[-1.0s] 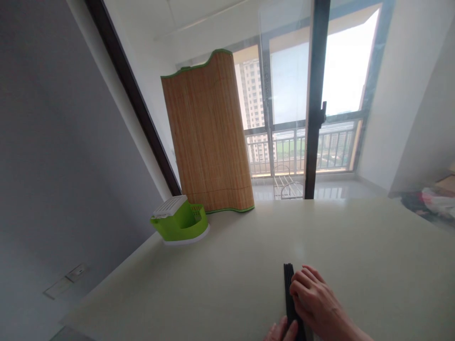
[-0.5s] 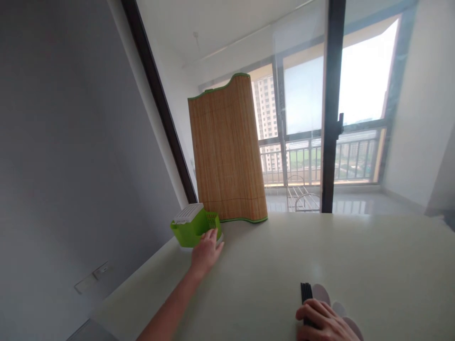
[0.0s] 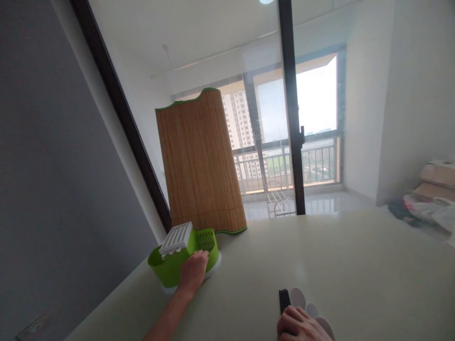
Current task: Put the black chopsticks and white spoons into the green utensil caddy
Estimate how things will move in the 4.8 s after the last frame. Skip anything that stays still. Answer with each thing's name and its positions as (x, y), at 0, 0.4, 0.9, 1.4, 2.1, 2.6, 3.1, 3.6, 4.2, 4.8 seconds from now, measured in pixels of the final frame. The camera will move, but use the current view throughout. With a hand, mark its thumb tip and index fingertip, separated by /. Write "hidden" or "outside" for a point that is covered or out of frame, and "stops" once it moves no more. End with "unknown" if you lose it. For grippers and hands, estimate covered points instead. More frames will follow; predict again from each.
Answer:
green utensil caddy: (182, 256) (245, 250) (293, 252) (296, 254) stops
pair of black chopsticks: (282, 301) (282, 301) hidden hidden (268, 320) (240, 312) (258, 300) (271, 309) (271, 296) (272, 225)
left hand: (204, 255)/(208, 259) (272, 251)/(276, 252) (330, 269)/(329, 271) (288, 307)/(287, 312) outside (222, 328)/(234, 321) (258, 299)/(263, 304) (271, 318)/(279, 317) (269, 304)/(276, 304) (273, 227)/(274, 228)

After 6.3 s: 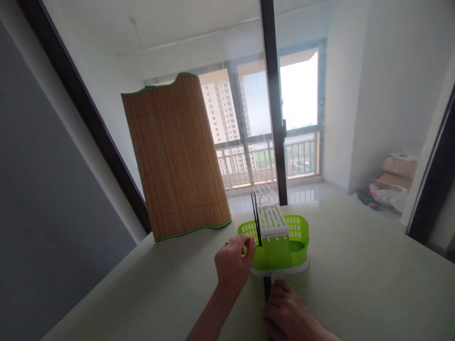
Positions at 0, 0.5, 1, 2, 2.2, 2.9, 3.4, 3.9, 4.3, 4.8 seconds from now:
pair of black chopsticks: (267, 289) (259, 305) (237, 283) (252, 300) (252, 300) (229, 224) (250, 221) (255, 219) stops
pair of black chopsticks: (269, 286) (269, 286) (269, 286) (269, 286) (269, 286) (269, 286) (269, 286) (269, 286) (269, 286) (260, 305)
left hand: (249, 238)/(248, 244) (257, 301)/(252, 303) (230, 297)/(236, 295) (257, 297)/(257, 292) (255, 297)/(258, 296) (227, 218)/(227, 213) (251, 212)/(251, 211) (255, 212)/(254, 209) (240, 248)/(240, 243) (260, 297)/(253, 299)
right hand: (266, 319)/(269, 323) (266, 332)/(263, 336) (265, 331)/(267, 337) (263, 334)/(258, 330) (261, 332)/(258, 328) (266, 328)/(258, 323) (252, 327)/(263, 322) (251, 330)/(261, 323) (263, 326)/(269, 328) outside

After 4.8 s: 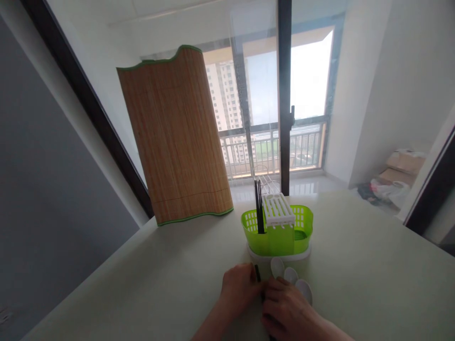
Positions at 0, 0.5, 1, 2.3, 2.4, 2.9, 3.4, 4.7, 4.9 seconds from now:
pair of black chopsticks: (261, 287) (222, 296) (251, 278) (242, 196) (246, 204) (255, 208) stops
white spoon: (277, 268) (277, 268) (277, 268) (277, 268) (277, 268) (277, 268) (277, 268) (262, 262) (266, 265)
left hand: (261, 280)/(254, 282) (236, 269)/(245, 272) (257, 259)/(262, 252) (238, 186)/(241, 183) (244, 190)/(246, 189) (255, 196)/(256, 197) (240, 206)/(241, 205) (254, 255)/(256, 257) (257, 260)/(260, 262)
right hand: (265, 320)/(268, 320) (266, 314)/(270, 316) (268, 307)/(258, 275) (270, 302)/(257, 290) (269, 302)/(257, 291) (268, 302)/(261, 301) (256, 309)/(263, 315) (264, 295)/(267, 303) (261, 294)/(268, 302)

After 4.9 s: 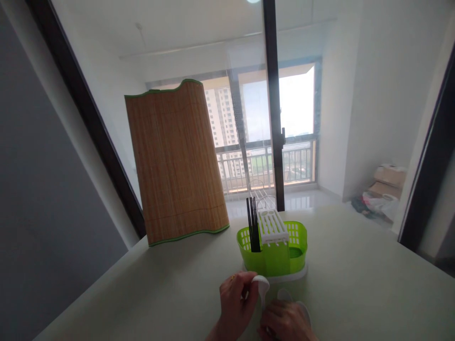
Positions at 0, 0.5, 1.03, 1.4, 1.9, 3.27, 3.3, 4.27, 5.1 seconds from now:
white spoon: (262, 287) (236, 224) (240, 212) (246, 224) stops
white spoon: (285, 296) (285, 296) (285, 296) (285, 296) (285, 296) (271, 287) (270, 285) (250, 262) (245, 227)
left hand: (253, 281)/(257, 284) (227, 213)/(226, 215) (233, 204)/(231, 205) (242, 220)/(241, 223) (241, 223)/(239, 227) (268, 278)/(267, 287) (266, 274)/(265, 282) (238, 253)/(240, 247) (244, 223)/(242, 218)
right hand: (259, 322)/(266, 331) (256, 327)/(264, 334) (257, 334)/(264, 339) (253, 335)/(266, 340) (253, 340)/outside (263, 327)/(265, 330) (265, 322)/(266, 323) (269, 307)/(263, 293) (269, 319)/(262, 324)

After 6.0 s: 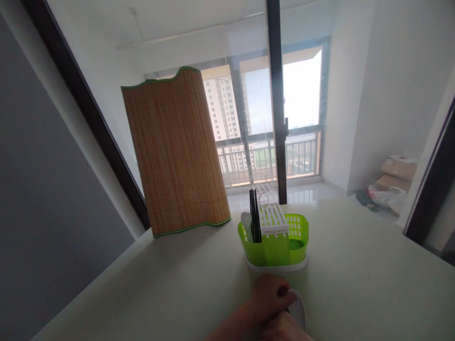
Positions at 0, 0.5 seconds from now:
white spoon: (296, 307) (270, 268)
left hand: (294, 298)/(290, 302) (265, 257)/(264, 258)
right hand: (249, 336)/outside (275, 286)/(277, 273)

